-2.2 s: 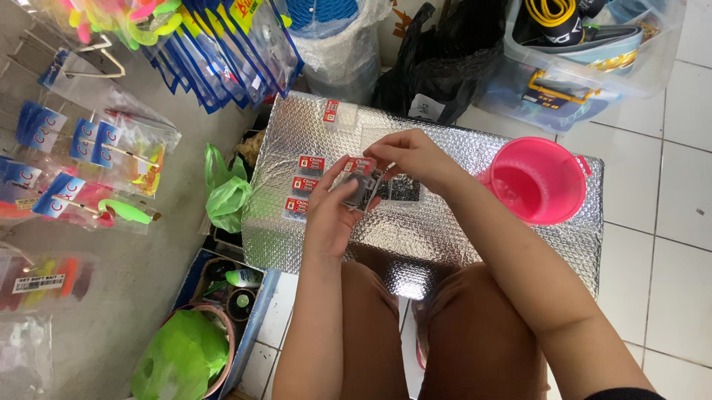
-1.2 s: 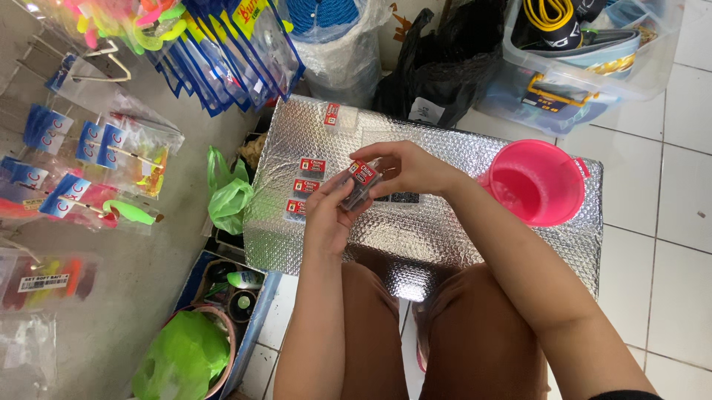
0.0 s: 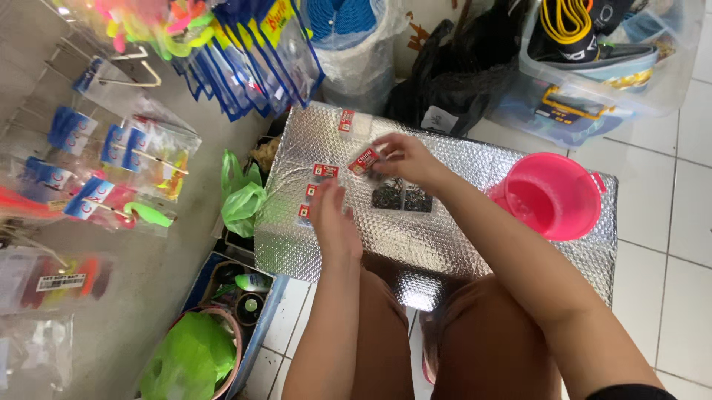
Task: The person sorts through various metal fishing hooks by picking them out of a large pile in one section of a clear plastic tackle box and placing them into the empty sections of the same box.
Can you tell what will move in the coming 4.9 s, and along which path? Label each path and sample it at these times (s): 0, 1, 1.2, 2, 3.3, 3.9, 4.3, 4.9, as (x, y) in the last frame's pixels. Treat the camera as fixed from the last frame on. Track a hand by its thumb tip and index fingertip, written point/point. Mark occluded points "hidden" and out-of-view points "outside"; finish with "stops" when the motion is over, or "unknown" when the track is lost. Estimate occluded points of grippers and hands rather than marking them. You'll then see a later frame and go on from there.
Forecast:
red-labeled small case full of hooks: (369, 164) (345, 149) stops
clear hinged case with red label: (355, 122) (353, 121) (353, 119) (366, 206) (383, 186) (345, 193) (335, 193) (336, 193)
left hand: (334, 182)/(327, 182) (301, 194)/(303, 184) (304, 193)/(305, 183) (318, 179)/(367, 176) (413, 222)/(373, 162) (304, 185)/(357, 165) (296, 193)/(336, 171) (299, 191)/(339, 169)
right hand: (373, 169)/(373, 144) (365, 139)/(363, 107) (359, 138)/(364, 108) (374, 223)/(377, 194) (388, 191)/(397, 156) (397, 163)/(397, 158) (393, 177)/(391, 177) (395, 183)/(390, 181)

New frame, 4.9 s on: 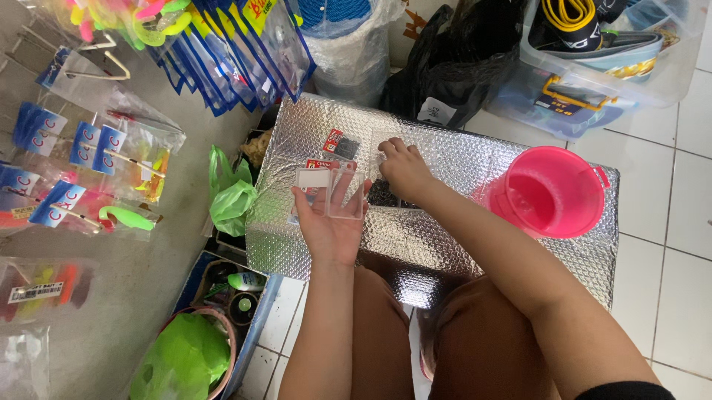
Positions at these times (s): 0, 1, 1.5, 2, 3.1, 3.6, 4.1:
clear hinged case with red label: (333, 192) (334, 192) (350, 191) (340, 191) stops
black metal fishing hook: hidden (385, 166) (369, 169) hidden hidden hidden hidden
left hand: (293, 190)/(336, 166) (293, 191)/(336, 169) (308, 186)/(357, 171) (299, 191)/(343, 168) stops
right hand: (393, 179)/(388, 177) (388, 163)/(385, 163) (372, 174)/(370, 161) (396, 184)/(395, 180) (389, 178)/(381, 171) (395, 182)/(391, 181) (386, 182)/(386, 183)

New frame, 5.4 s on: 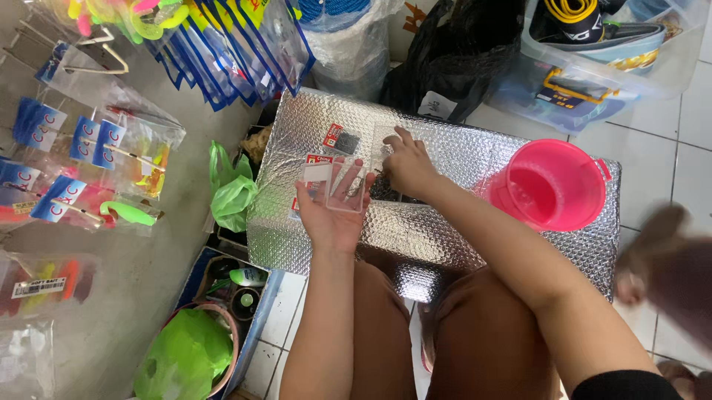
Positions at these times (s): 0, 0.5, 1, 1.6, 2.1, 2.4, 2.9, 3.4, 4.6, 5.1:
clear hinged case with red label: (337, 186) (334, 186) (337, 185) (336, 186) (352, 188) (352, 189) (338, 184) (331, 186) stops
black metal fishing hook: hidden hidden (388, 168) (376, 172) (363, 178) (359, 184) hidden hidden hidden hidden
left hand: (297, 185)/(339, 163) (296, 188)/(337, 165) (298, 185)/(338, 165) (298, 185)/(340, 165) (312, 176)/(357, 169) (314, 172)/(352, 175) (302, 174)/(339, 171) (314, 178)/(336, 167) (308, 175)/(337, 164) (306, 179)/(333, 165)
right hand: (391, 175)/(389, 176) (388, 173)/(387, 173) (390, 163)/(387, 165) (395, 176)/(392, 179) (372, 180)/(363, 172) (364, 181)/(357, 174) (386, 173)/(385, 171) (390, 177)/(389, 179) (384, 150)/(385, 147) (392, 174)/(392, 172)

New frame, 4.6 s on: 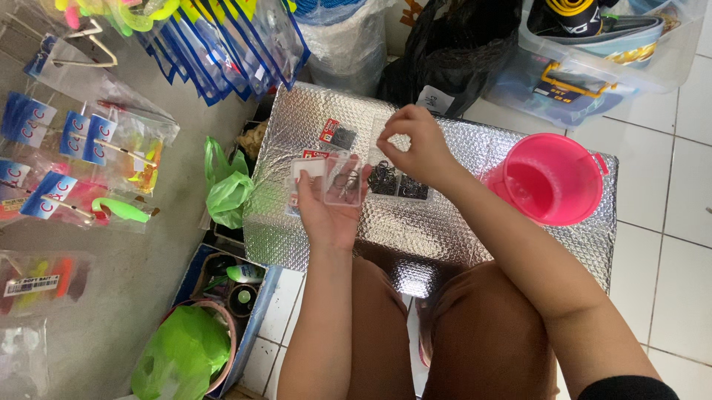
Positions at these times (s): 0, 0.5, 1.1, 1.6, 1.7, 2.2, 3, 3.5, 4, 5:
black metal fishing hook: hidden hidden hidden hidden hidden hidden hidden (390, 175) (354, 175) hidden
left hand: (304, 170)/(333, 159) (302, 175)/(329, 160) (319, 169)/(344, 170) (299, 175)/(326, 162) (300, 175)/(325, 162) (298, 178)/(327, 161) (300, 179)/(328, 162) (301, 178)/(328, 161) (312, 171)/(341, 162) (307, 173)/(337, 158)
right hand: (380, 145)/(382, 142) (389, 169)/(389, 168) (363, 178)/(361, 169) (386, 176)/(378, 167) (388, 177)/(382, 170) (387, 163)/(390, 163) (398, 176)/(391, 177) (392, 172)/(386, 170) (361, 174)/(358, 166) (392, 167)/(387, 158)

